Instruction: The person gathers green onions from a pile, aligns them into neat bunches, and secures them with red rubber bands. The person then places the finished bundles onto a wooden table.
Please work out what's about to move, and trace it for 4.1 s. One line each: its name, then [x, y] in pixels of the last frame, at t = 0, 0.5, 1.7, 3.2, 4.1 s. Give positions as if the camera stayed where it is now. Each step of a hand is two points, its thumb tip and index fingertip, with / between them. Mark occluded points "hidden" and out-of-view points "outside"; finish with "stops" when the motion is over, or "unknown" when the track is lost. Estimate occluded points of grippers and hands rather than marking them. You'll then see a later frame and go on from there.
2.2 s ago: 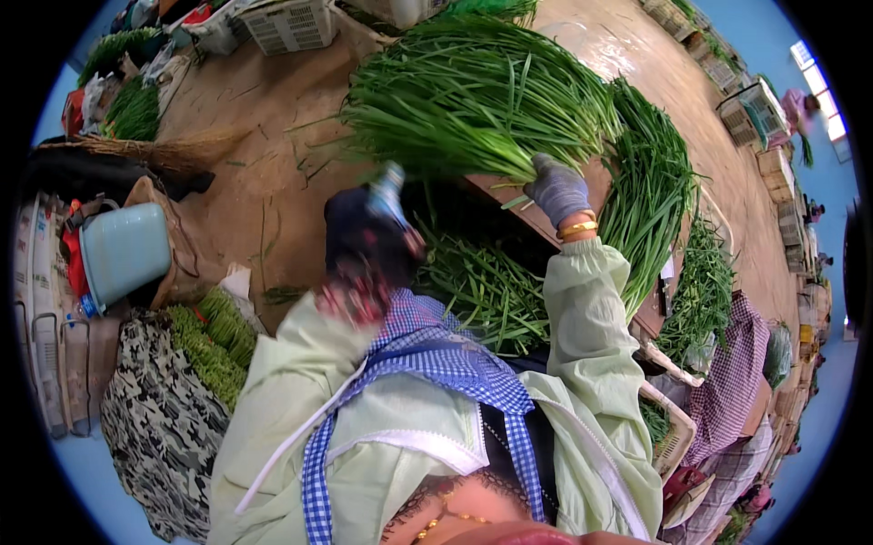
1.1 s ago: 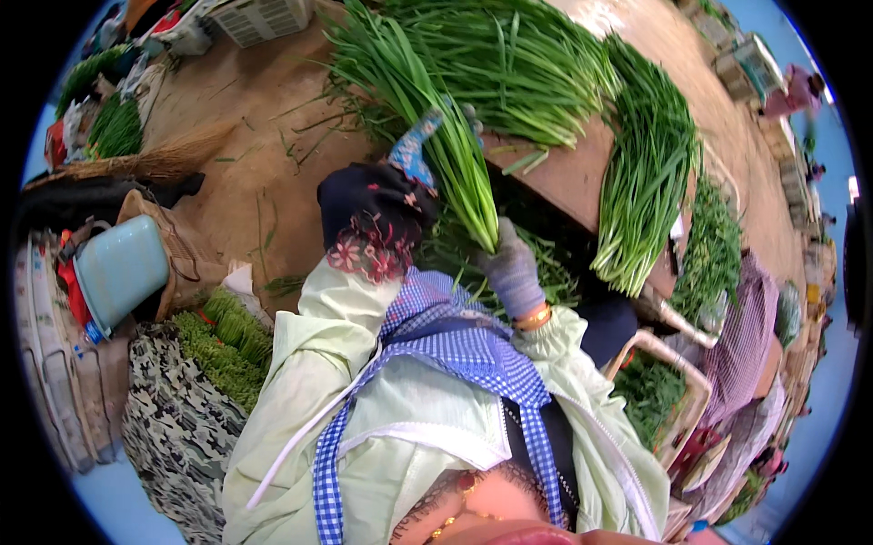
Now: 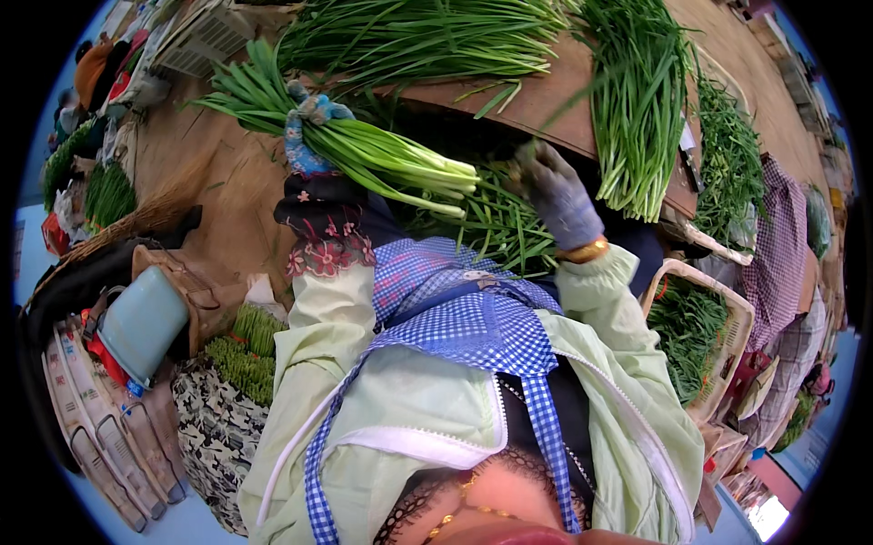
large bunch of green onions: [348, 139] [364, 98] [647, 66] [620, 111] [622, 123]
left hand: [294, 115]/[292, 88] [386, 90]/[385, 74] outside [587, 106]/[571, 88] [592, 124]/[592, 122]
right hand: [523, 177]/[519, 165] [450, 195]/[470, 117] [627, 166]/[672, 146] [634, 173]/[638, 169] [626, 172]/[631, 170]

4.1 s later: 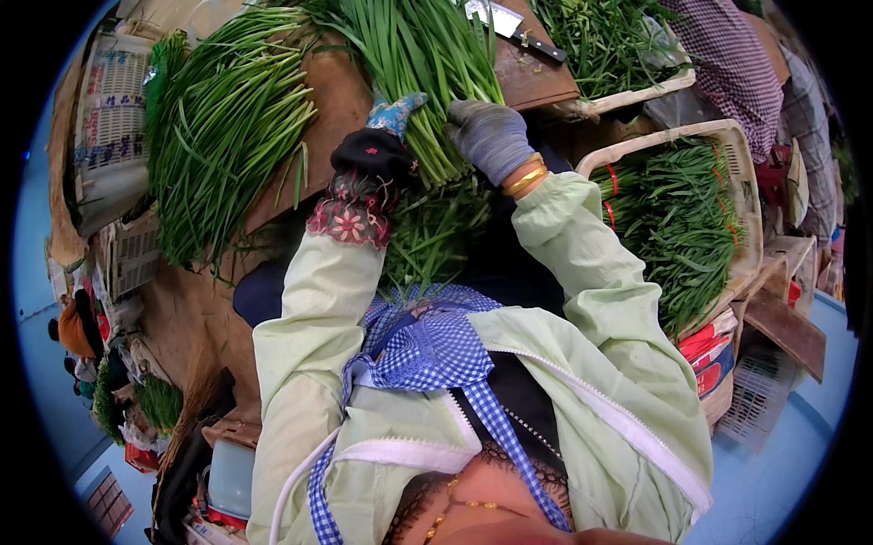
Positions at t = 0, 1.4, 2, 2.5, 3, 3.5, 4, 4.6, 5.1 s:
large bunch of green onions: [423, 75] [425, 76] [418, 53] [398, 73] [419, 96] [418, 98] [401, 57] [400, 77] [407, 80]
left hand: [407, 96]/[410, 91] [387, 102]/[369, 88] [444, 81]/[379, 82] [438, 132]/[380, 104] [442, 126]/[365, 102] [338, 114]/[380, 105] [416, 114]/[379, 100] [407, 119]/[379, 108] [413, 113]/[393, 101]
right hand: [450, 126]/[457, 117] [452, 122]/[469, 92] [465, 70]/[481, 59] [437, 119]/[435, 113] [459, 118]/[471, 104] [419, 176]/[448, 145] [422, 175]/[449, 146] [442, 140]/[447, 124] [442, 148]/[456, 115]

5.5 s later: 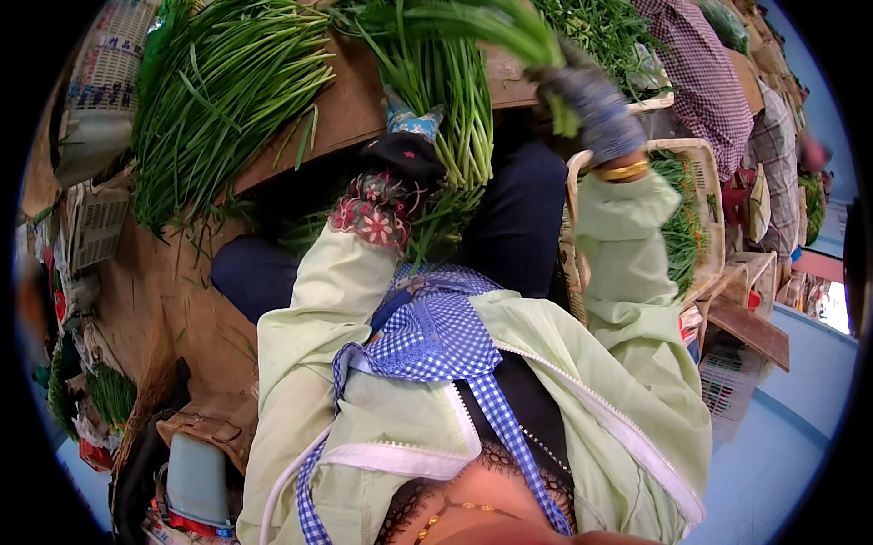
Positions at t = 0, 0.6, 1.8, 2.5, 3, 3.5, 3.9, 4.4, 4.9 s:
large bunch of green onions: [439, 89] [433, 88] [451, 90] [444, 92] [439, 89] [443, 91] [427, 56] [436, 89] [431, 70]
left hand: [433, 99]/[415, 87] [412, 107]/[413, 101] [417, 94]/[413, 92] [380, 76]/[375, 74] [400, 106]/[391, 94] [415, 117]/[396, 101] [426, 111]/[404, 96] [417, 105]/[392, 93] [427, 100]/[391, 82]
right hand: [531, 70]/[532, 41] [467, 128]/[499, 97] [660, 27]/[670, 23] [505, 93]/[504, 91] [625, 24]/[630, 19] [492, 134]/[498, 118] [441, 149]/[455, 99] [491, 123]/[502, 113] [435, 143]/[464, 98]

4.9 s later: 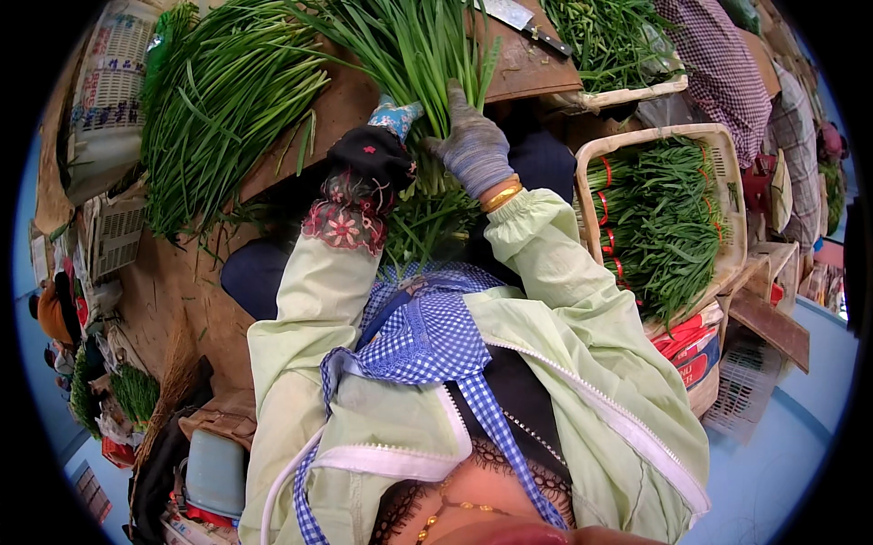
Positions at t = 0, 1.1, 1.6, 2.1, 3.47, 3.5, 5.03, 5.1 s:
large bunch of green onions: [423, 65] [438, 74] [433, 55] [438, 50] [428, 74] [426, 74] [415, 84] [415, 83]
small handful of green onions: hidden [547, 21] outside [242, 94] [251, 78] stops
left hand: [424, 96]/[388, 80] [434, 103]/[395, 79] [447, 111]/[412, 88] [432, 110]/[405, 93] [411, 99]/[397, 92] [413, 100]/[400, 92] [378, 104]/[392, 103] [380, 104]/[394, 103]
right hand: [430, 139]/[457, 91] [564, 64]/[564, 41] unknown

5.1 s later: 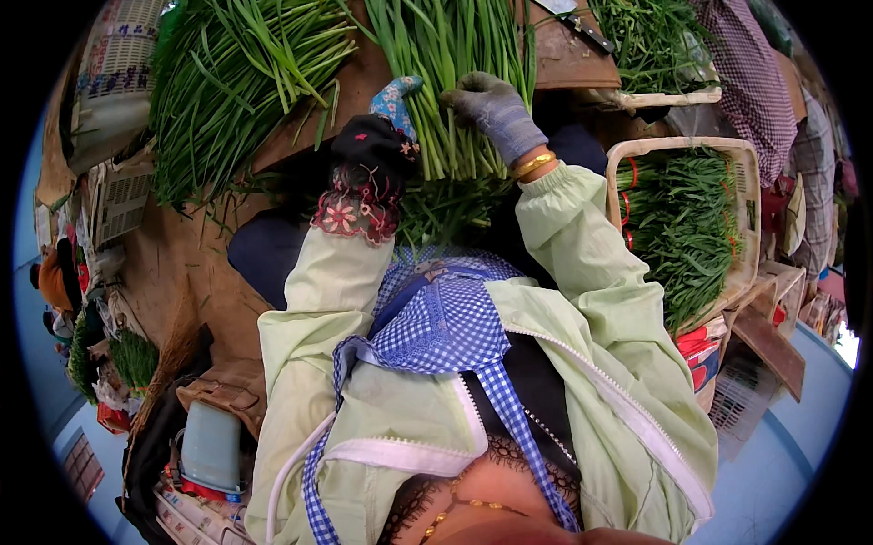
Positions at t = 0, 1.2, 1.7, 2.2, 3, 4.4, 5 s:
large bunch of green onions: [450, 61] [455, 47] [446, 59] [480, 47] [462, 41] [458, 43] [461, 36]
left hand: [410, 80]/[424, 80] [448, 76]/[433, 50] [404, 67]/[376, 49] [495, 87]/[455, 19] [502, 95]/[515, 81] [503, 96]/[516, 82] [495, 93]/[514, 80]
right hand: [443, 98]/[453, 100] outside [523, 70]/[527, 69] [514, 93]/[520, 91] [590, 177]/[591, 161] [510, 130]/[513, 128] [516, 127]/[518, 125]

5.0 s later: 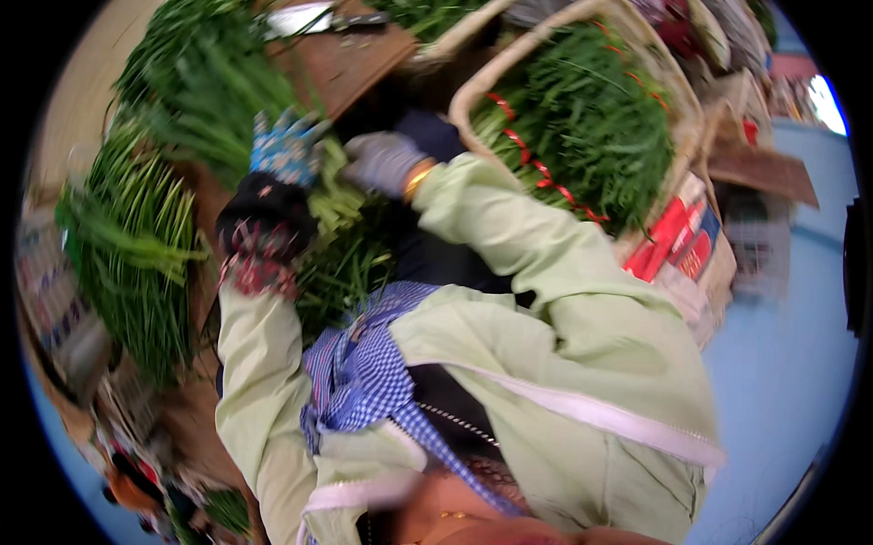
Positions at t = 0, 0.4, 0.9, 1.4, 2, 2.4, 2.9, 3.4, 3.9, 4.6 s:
large bunch of green onions: [252, 123] [254, 116] [248, 125] [245, 124] [235, 138] stops
left hand: [314, 144]/[324, 118] [319, 143]/[331, 119] [327, 136]/[323, 130] [321, 145]/[312, 122] [274, 159]/[221, 169] [286, 153]/[214, 174] [294, 153]/[221, 170] [286, 153]/[217, 168] [287, 157]/[215, 171] [272, 157]/[213, 167]
right hand: [349, 161]/[354, 155] [353, 164]/[358, 152] [408, 183]/[408, 177] [332, 103]/[336, 92] [284, 144]/[284, 132] [289, 39]/[285, 28] [203, 81]/[203, 71] outside [257, 30]/[260, 30] [309, 28]/[310, 28]

